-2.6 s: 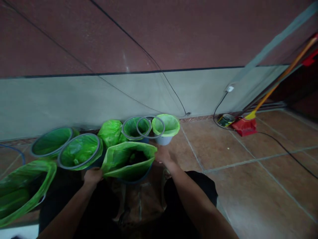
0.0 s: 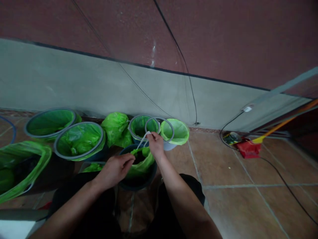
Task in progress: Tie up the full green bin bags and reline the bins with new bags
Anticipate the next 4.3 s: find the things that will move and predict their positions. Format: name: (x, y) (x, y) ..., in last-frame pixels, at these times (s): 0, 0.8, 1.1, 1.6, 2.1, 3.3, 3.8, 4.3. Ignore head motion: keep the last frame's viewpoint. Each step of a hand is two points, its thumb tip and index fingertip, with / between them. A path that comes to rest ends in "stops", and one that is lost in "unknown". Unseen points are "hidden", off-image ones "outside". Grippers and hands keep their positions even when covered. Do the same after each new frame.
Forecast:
green drawstring bin bag: (138, 165) (130, 167) (131, 163) (135, 163) (133, 161) (134, 163) (134, 163) (132, 166)
left hand: (134, 161)/(135, 163) (131, 127)/(135, 127) (133, 131)/(135, 131) (143, 146)/(144, 152) unknown
right hand: (148, 132)/(146, 137) (125, 155)/(125, 154) (132, 143)/(133, 150) (145, 133)/(144, 139) (147, 136)/(146, 137) (140, 153)/(137, 150) (140, 145)/(139, 148) (138, 145)/(136, 146)

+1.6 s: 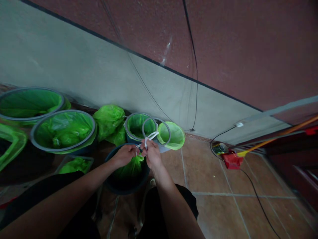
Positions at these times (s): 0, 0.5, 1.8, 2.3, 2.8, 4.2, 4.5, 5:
right hand: (146, 136)/(142, 142) (146, 140)/(145, 140) (136, 157)/(133, 152) (136, 147)/(135, 150) (135, 148)/(133, 148) (136, 153)/(132, 153) (135, 152)/(132, 152) (143, 146)/(140, 149)

